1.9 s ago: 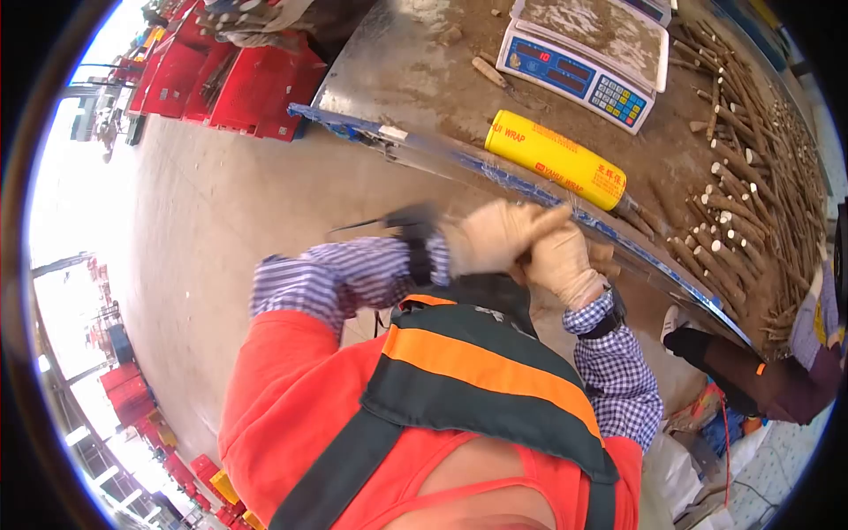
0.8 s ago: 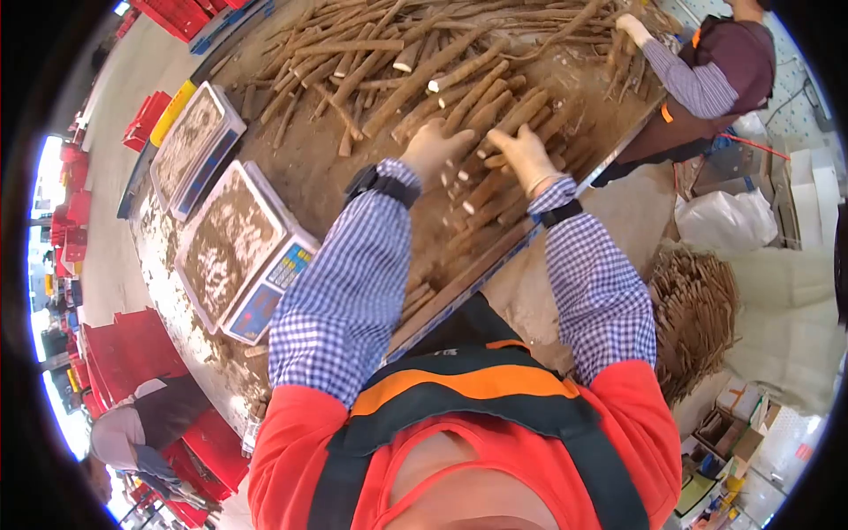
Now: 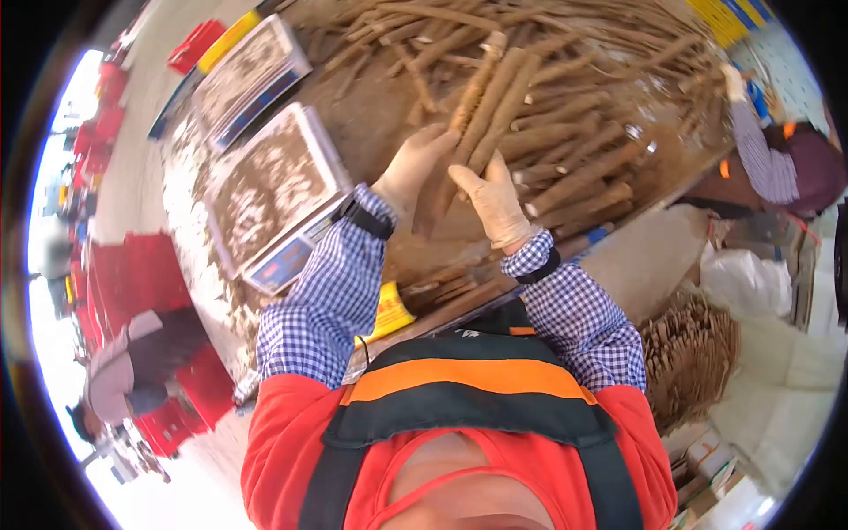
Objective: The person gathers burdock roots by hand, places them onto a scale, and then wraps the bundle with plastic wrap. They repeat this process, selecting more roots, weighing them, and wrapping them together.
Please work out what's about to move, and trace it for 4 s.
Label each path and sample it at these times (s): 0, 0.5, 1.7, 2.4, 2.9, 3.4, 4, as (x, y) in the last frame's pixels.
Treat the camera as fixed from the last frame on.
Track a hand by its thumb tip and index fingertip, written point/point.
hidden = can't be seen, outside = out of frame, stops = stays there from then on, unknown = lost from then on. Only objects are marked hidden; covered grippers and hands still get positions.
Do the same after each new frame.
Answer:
bundle of burdock roots: (470, 130) (261, 205) (261, 200) (259, 186) (244, 206) (227, 242) (248, 211)
left hand: (453, 135)/(458, 131) (257, 216)/(258, 210) (280, 179)/(243, 166) (281, 184)/(259, 177) (234, 183)/(240, 179) (242, 262)/(246, 247) (264, 210)/(250, 188)
right hand: (454, 164)/(461, 150) (266, 220)/(282, 199) (276, 219)/(283, 198) (538, 94)/(542, 82) (373, 126)/(361, 100) (272, 251)/(261, 227) (284, 202)/(299, 183)

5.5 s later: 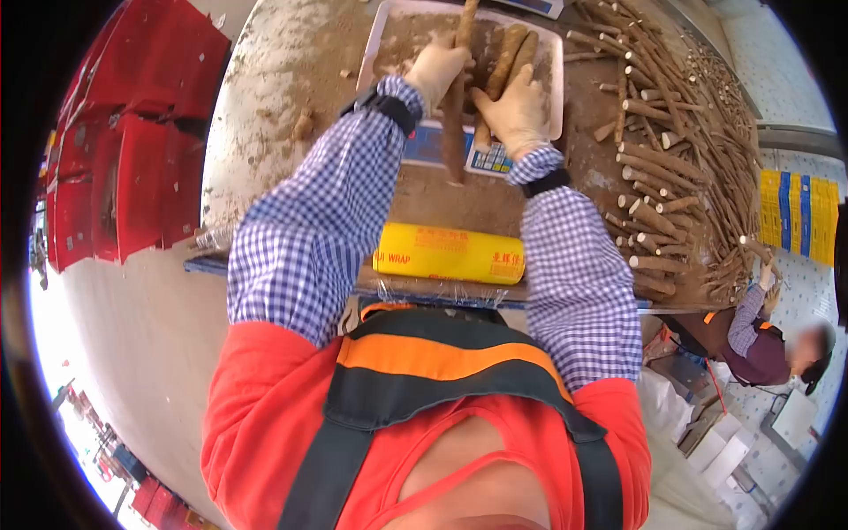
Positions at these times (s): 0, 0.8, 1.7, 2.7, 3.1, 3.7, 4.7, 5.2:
bundle of burdock roots: (480, 90) (544, 350) (436, 398) (440, 383) (448, 382) (445, 384) (255, 208) (311, 240)
left hand: (470, 53)/(474, 48) (422, 262)/(385, 238) (436, 356)/(444, 343) (422, 366)/(430, 339) (430, 349)/(436, 327) (440, 318)/(460, 302) (244, 215)/(241, 194) (560, 217)/(572, 200)
right hand: (479, 90)/(523, 70) (520, 315)/(517, 274) (445, 339)/(439, 324) (446, 344)/(450, 323) (444, 349)/(448, 341) (441, 380)/(440, 366) (515, 153)/(531, 151) (575, 186)/(581, 176)

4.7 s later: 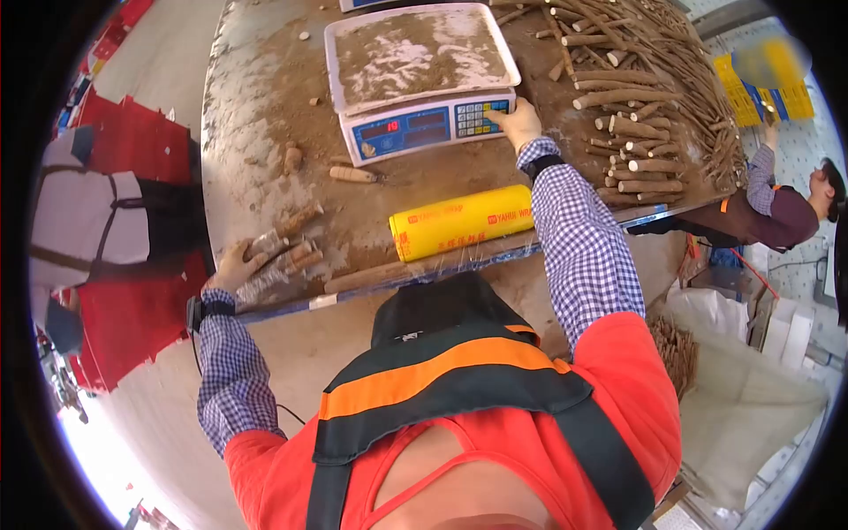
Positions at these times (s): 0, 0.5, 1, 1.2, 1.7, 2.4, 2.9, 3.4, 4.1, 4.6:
long burdock root bundle: hidden (633, 82) (654, 93) (582, 37) (405, 34) (381, 83) (389, 69) (400, 40) (376, 83) (394, 54)
slim short burdock root: (526, 108) (526, 108) (526, 108) (526, 108) (527, 105) (528, 99) (531, 75) (439, 61) stops
thick short burdock root: hidden hidden (668, 110) (658, 110) (534, 48) (424, 37) (424, 37) (434, 15) (429, 52) (437, 39)
left hand: (262, 256)/(252, 241) (549, 140)/(553, 124) (619, 103)/(602, 87) (542, 66)/(525, 48) (385, 111)/(349, 97) (312, 65)/(306, 65) (408, 37)/(384, 27) (430, 28)/(403, 15) (392, 9)/(369, 13) (436, 49)/(427, 24)
right hand: (489, 113)/(501, 108) (551, 120)/(553, 112) (654, 104)/(668, 110) (643, 105)/(648, 111) (509, 32)/(506, 37) (529, 128)/(544, 116) (525, 85)/(523, 88) (466, 64)/(471, 63) (497, 70)/(494, 69) (452, 73)/(461, 61)

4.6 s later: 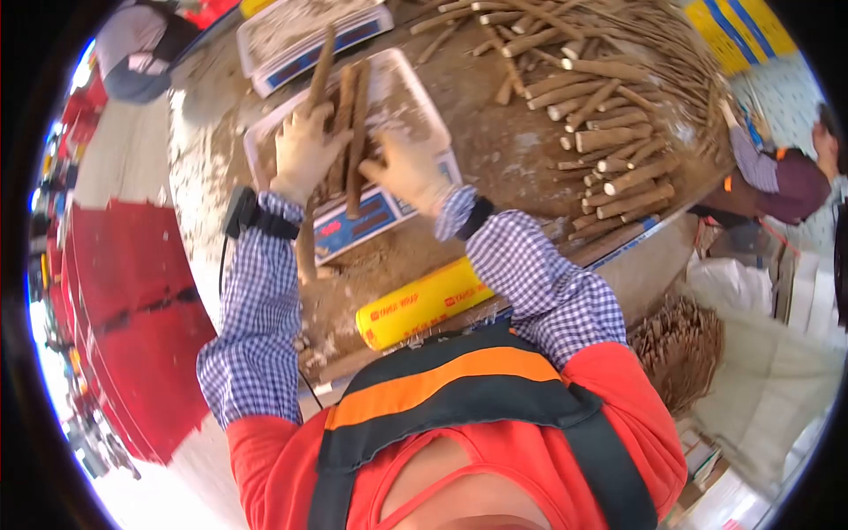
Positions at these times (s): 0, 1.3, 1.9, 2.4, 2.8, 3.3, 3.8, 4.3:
long burdock root bundle: (313, 146) (298, 133) stops
slim short burdock root: (358, 139) (358, 119) (358, 128) (355, 128) (360, 119) (313, 110) (328, 134) (367, 91)
thick short burdock root: (342, 126) (345, 101) (343, 114) (341, 115) (343, 109) (284, 118) (353, 134) (431, 115)
pair of thin burdock roots: hidden hidden hidden (536, 42) (577, 0) (363, 115) (346, 137) (327, 165)
left hand: (347, 135)/(329, 108) (371, 139)/(357, 126) (369, 156)/(353, 142) (368, 153)/(350, 142) (367, 148)/(350, 142) (311, 144)/(302, 141) (348, 195)/(333, 188) (368, 143)/(354, 129)
right hand: (366, 164)/(376, 140) (563, 20)/(548, 11) (586, 9)/(578, 3) (531, 52)/(534, 48) outside (349, 108)/(352, 115) (353, 123)/(362, 116) (409, 100)/(396, 118)

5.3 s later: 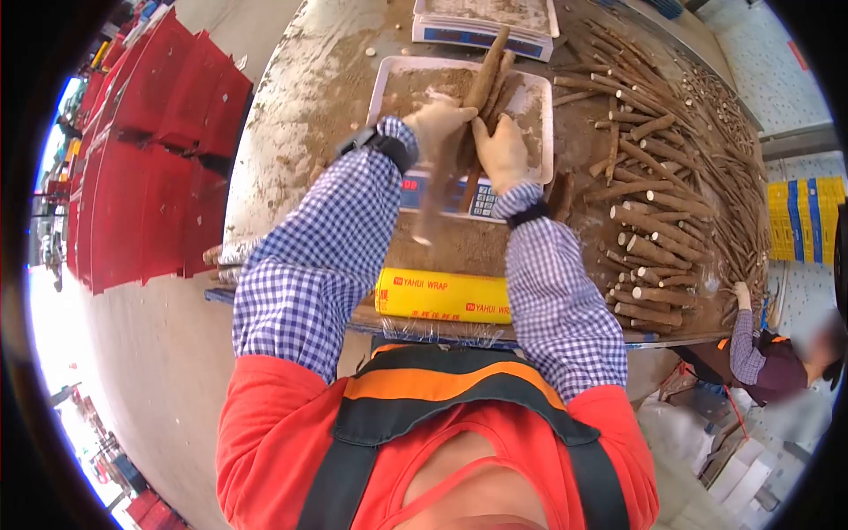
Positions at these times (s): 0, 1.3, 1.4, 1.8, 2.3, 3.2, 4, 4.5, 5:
long burdock root bundle: (464, 132) (530, 309) (522, 297) (439, 322) (443, 378) (452, 380) (443, 384) (455, 375) (418, 383)
left hand: (473, 117)/(462, 116) (398, 308)/(367, 303) (403, 299)/(380, 300) (398, 405)/(414, 399) (423, 396)/(432, 370) (434, 394)/(440, 375) (427, 389)/(427, 371) (429, 391)/(435, 368) (442, 344)/(456, 326)
right hand: (481, 120)/(502, 115) (525, 365)/(532, 333) (525, 349)/(536, 316) (451, 354)/(438, 326) (457, 415)/(454, 392) (466, 397)/(463, 384) (450, 412)/(448, 390) (444, 379)/(439, 371) (437, 409)/(442, 390)

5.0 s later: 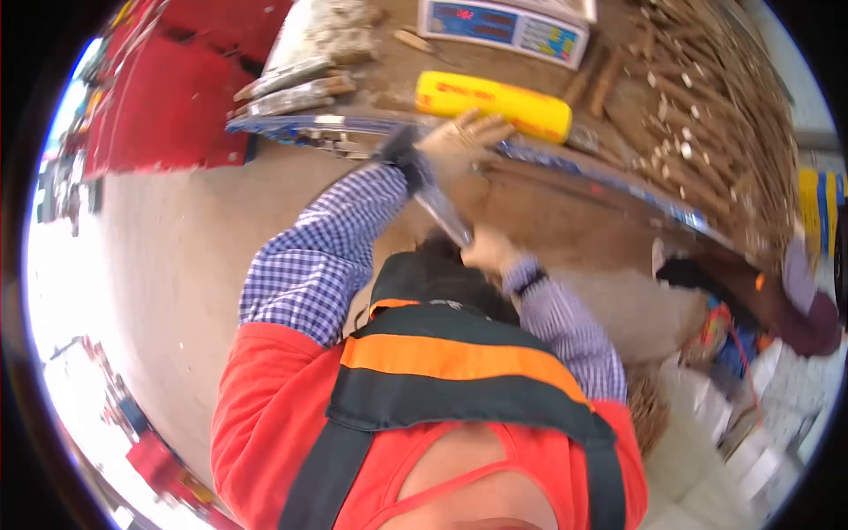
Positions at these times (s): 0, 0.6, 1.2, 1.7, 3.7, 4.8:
long burdock root bundle: (448, 219) (344, 36) hidden hidden outside outside
pair of burdock roots: hidden hidden (708, 117) (721, 133) outside outside
left hand: (482, 164)/(499, 146) (318, 55)/(326, 26) (418, 40)/(428, 39) (712, 144)/(704, 113) outside outside
right hand: (467, 257)/(473, 240) (512, 81)/(525, 45) (675, 198)/(680, 191) (724, 167)/(726, 163) (622, 62)/(629, 70) (602, 86)/(629, 86)

